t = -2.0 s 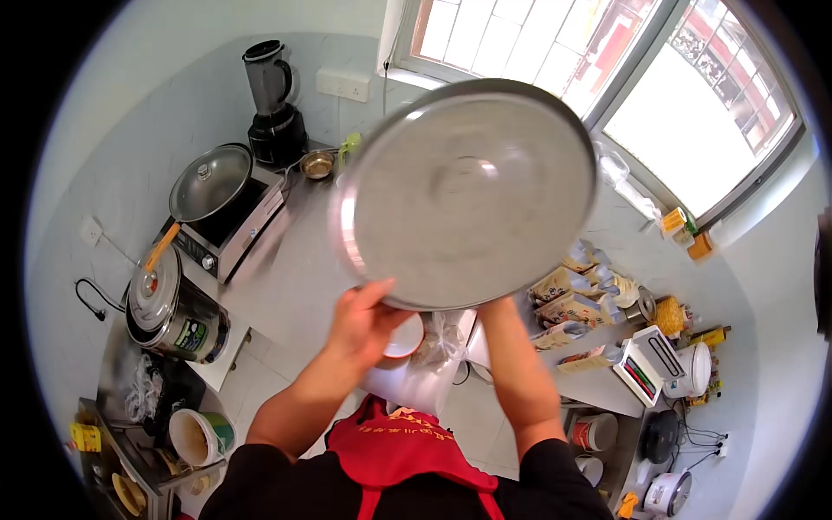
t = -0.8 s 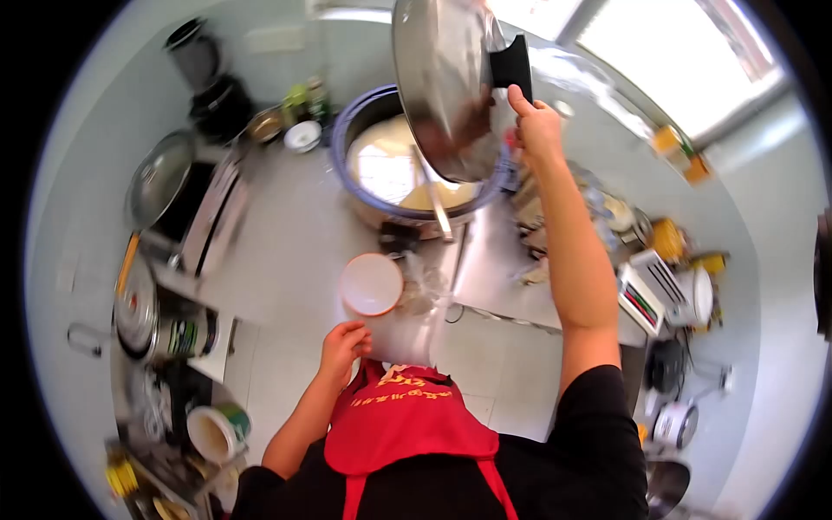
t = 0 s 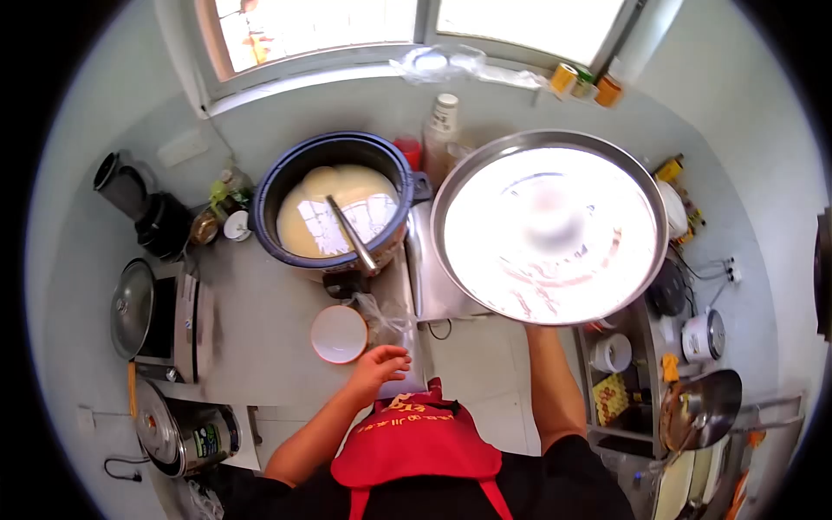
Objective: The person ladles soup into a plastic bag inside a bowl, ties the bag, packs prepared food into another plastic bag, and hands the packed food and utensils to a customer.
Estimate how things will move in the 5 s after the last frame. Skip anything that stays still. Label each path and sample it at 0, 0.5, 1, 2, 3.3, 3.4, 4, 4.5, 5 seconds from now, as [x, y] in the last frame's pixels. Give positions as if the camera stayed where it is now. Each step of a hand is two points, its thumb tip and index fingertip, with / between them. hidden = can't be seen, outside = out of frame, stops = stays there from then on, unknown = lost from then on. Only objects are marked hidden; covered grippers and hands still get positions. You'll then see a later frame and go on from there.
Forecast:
large steel pot lid: [550, 227] [533, 229] [443, 268] [207, 325] [222, 292] [221, 293] [229, 297] [229, 297] hidden
left hand: [400, 360]/[404, 352] [373, 370]/[377, 364] [325, 373]/[349, 346] [222, 392]/[225, 379] [228, 336]/[231, 332] [227, 340]/[234, 337] [398, 445]/[398, 437] [426, 494]/[423, 488] [461, 514]/[461, 508]
right hand: [542, 254]/[537, 247] [528, 282]/[523, 276] [425, 350]/[420, 346] [407, 403]/[400, 411] [447, 485]/[440, 491] [449, 489]/[442, 495] outside outside outside

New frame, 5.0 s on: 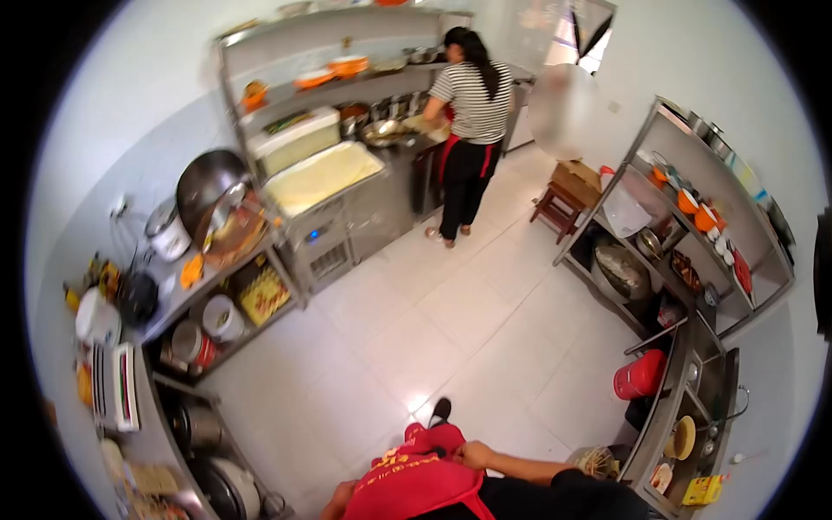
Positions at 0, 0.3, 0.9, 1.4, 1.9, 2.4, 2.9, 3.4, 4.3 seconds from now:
left hand: [367, 491]/[367, 486] [424, 361]/[419, 370] [494, 210]/[493, 215] [539, 153]/[538, 153] [540, 148]/[540, 150] [532, 126]/[530, 126] [485, 66]/[484, 66] [473, 60]/[473, 58] [477, 60]/[476, 60]
right hand: [452, 460]/[456, 461] [508, 382]/[514, 388] [563, 257]/[562, 263] [580, 199]/[585, 200] [606, 190]/[612, 195] [612, 209]/[615, 211] [560, 138]/[560, 142] [524, 101]/[524, 104] [483, 64]/[482, 63]

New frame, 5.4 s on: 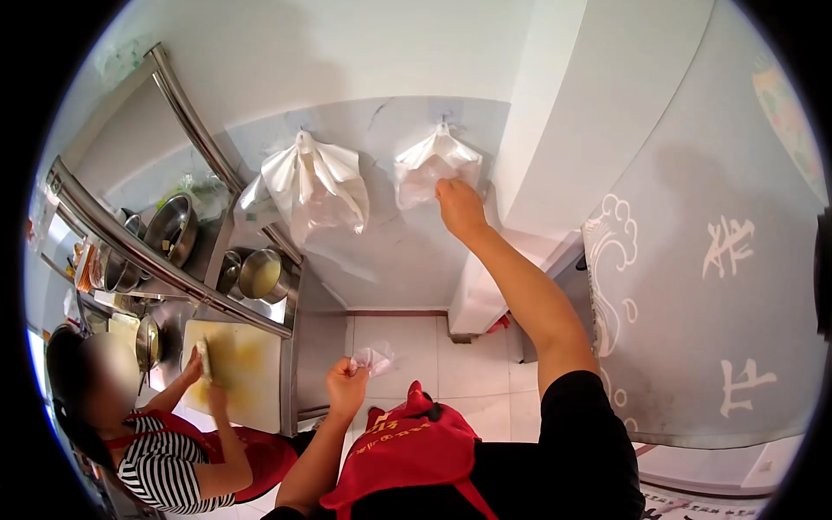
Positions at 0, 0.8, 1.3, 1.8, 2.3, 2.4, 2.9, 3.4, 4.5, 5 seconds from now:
clear plastic bag: [438, 175] [453, 220] [394, 454] [403, 460] [430, 468] [426, 471] [362, 482] outside [131, 513] hidden
crumpled clear plastic bag: [373, 359] [365, 423] hidden hidden hidden hidden hidden hidden outside hidden
left hand: [363, 372]/[360, 375] [364, 403]/[364, 398] [376, 445]/[383, 446] [377, 464]/[383, 464] [409, 473]/[408, 461] [410, 475]/[410, 465] [329, 483]/[335, 473] outside unknown
right hand: [441, 196]/[443, 198] [429, 257]/[429, 252] [384, 469]/[387, 464] [416, 455]/[420, 447] [446, 461]/[431, 454] [437, 468]/[424, 463] [383, 472]/[384, 471] outside [128, 498]/[128, 493] [105, 489]/[106, 490]

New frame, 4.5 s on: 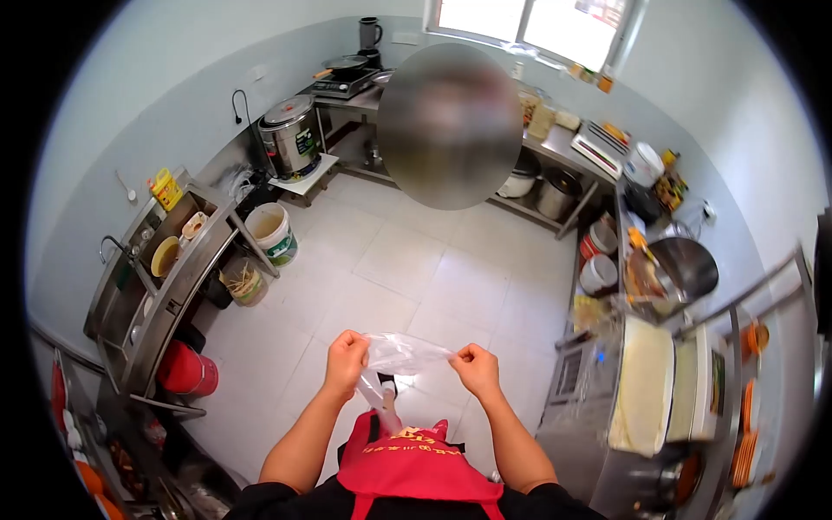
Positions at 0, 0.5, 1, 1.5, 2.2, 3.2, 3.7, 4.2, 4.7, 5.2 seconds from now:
orange and white bowl: hidden [439, 103] [439, 103] [439, 103] [429, 102] [425, 115] [425, 108] [425, 110] [424, 100] [426, 96]
small knotted plastic bag of food: hidden [459, 108] [459, 108] [459, 108] [459, 108] [459, 108] [456, 104] [486, 105] stops
clear plastic bag: [408, 354] [411, 175] [428, 110] [438, 96] [429, 99] [426, 111] [426, 105] [426, 107] [425, 97] [427, 92]
crumpled clear plastic bag: [376, 394] [399, 188] [412, 114] [421, 99] [410, 100] [407, 114] [404, 104] [407, 107] [408, 97] [410, 93]
left hand: [367, 337]/[365, 349] [375, 175]/[373, 172] [410, 103]/[410, 106] [433, 88]/[428, 92] [422, 97]/[418, 99] [414, 112]/[417, 114] [417, 101]/[415, 106] [417, 105]/[418, 109] [414, 94]/[416, 98] [416, 89]/[418, 94]
right hand: [446, 359]/[458, 358] [437, 175]/[434, 176] [448, 112]/[444, 114] [447, 97]/[449, 103] [442, 94]/[446, 100] [425, 112]/[424, 115] [455, 91]/[465, 94] [483, 97]/[484, 99] [485, 103]/[495, 99] [487, 99]/[495, 96]

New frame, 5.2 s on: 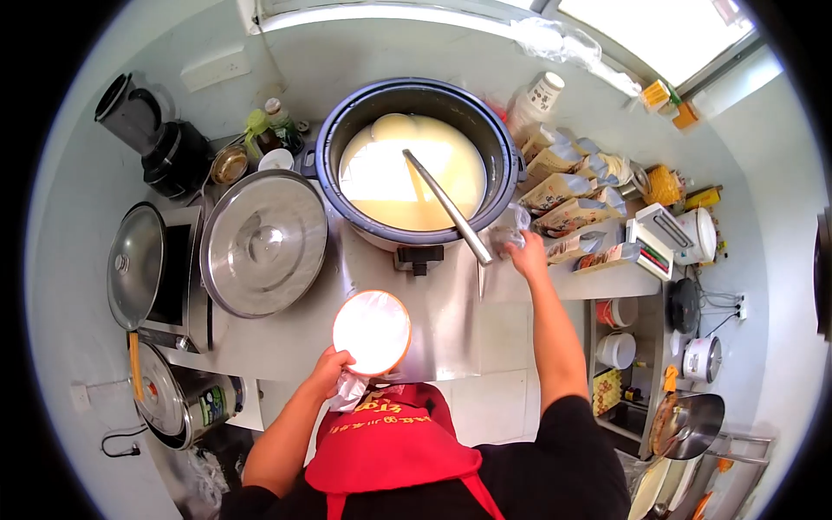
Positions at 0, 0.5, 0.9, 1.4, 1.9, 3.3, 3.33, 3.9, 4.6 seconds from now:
orange and white bowl: [372, 331] [359, 320] [343, 315] [336, 302] [341, 274] [353, 283] [351, 283] [333, 268] [369, 192]
long steel ladle: [438, 195] [431, 192] [469, 200] [480, 210] [458, 227] [470, 219] [473, 220] [443, 222] [516, 198]
clear plastic bag: [372, 330] [359, 318] [343, 314] [336, 300] [341, 272] [354, 281] [351, 282] [333, 266] [370, 190]
crumpled clear plastic bag: [348, 390] [338, 383] [321, 385] [319, 378] [324, 348] [333, 356] [333, 356] [323, 344] [364, 272]
left hand: [350, 360]/[355, 347] [342, 353]/[349, 334] [323, 347]/[334, 329] [318, 332]/[328, 317] [317, 299]/[331, 287] [325, 307]/[340, 296] [325, 307]/[339, 296] [310, 291]/[326, 281] [353, 212]/[368, 215]
right hand: [506, 247]/[521, 228] [454, 237]/[448, 225] [512, 260]/[504, 251] [527, 277]/[519, 267] [517, 304]/[510, 277] [511, 274]/[505, 256] [517, 274]/[510, 257] [497, 286]/[491, 266] [631, 333]/[618, 286]

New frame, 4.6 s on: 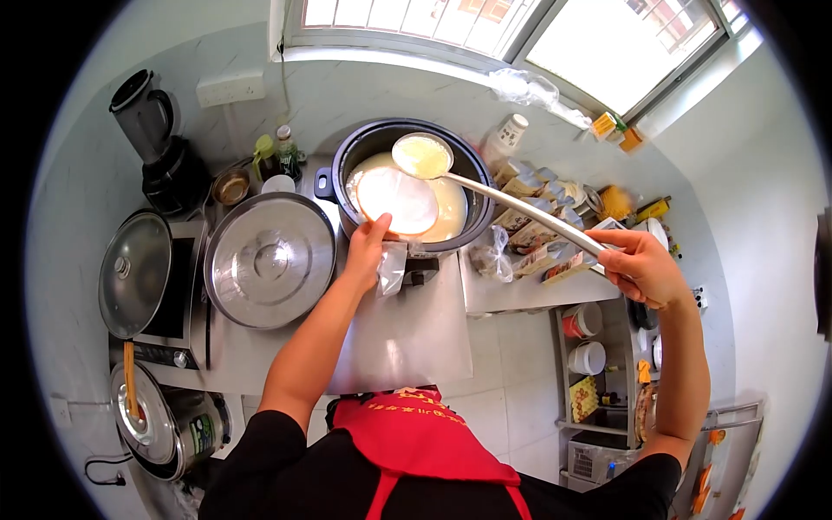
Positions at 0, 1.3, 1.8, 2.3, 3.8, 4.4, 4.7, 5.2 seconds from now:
orange and white bowl: [398, 203] [399, 204] [391, 211] [375, 246] [325, 266] [304, 281] [278, 314] [255, 485]
long steel ladle: [512, 201] [490, 229] [513, 229] [482, 218] [450, 252] [431, 269] [407, 287] [261, 420]
clear plastic bag: [398, 201] [400, 205] [393, 211] [376, 246] [326, 266] [305, 282] [280, 314] [256, 484]
crumpled clear plastic bag: [391, 268] [391, 270] [381, 284] [366, 316] [326, 343] [311, 362] [302, 393] [318, 519]
left hand: [386, 217]/[393, 223] [385, 221]/[392, 228] [378, 234]/[384, 233] [359, 272]/[364, 267] [308, 294]/[322, 283] [290, 315]/[302, 300] [268, 351]/[281, 330] [275, 512]/[271, 493]
right hand: [602, 256]/[587, 237] [571, 332]/[567, 303] [569, 308]/[568, 286] [536, 282]/[536, 259] [592, 345]/[579, 309] [583, 363]/[566, 327] [567, 363]/[557, 325] [425, 431]/[388, 393]

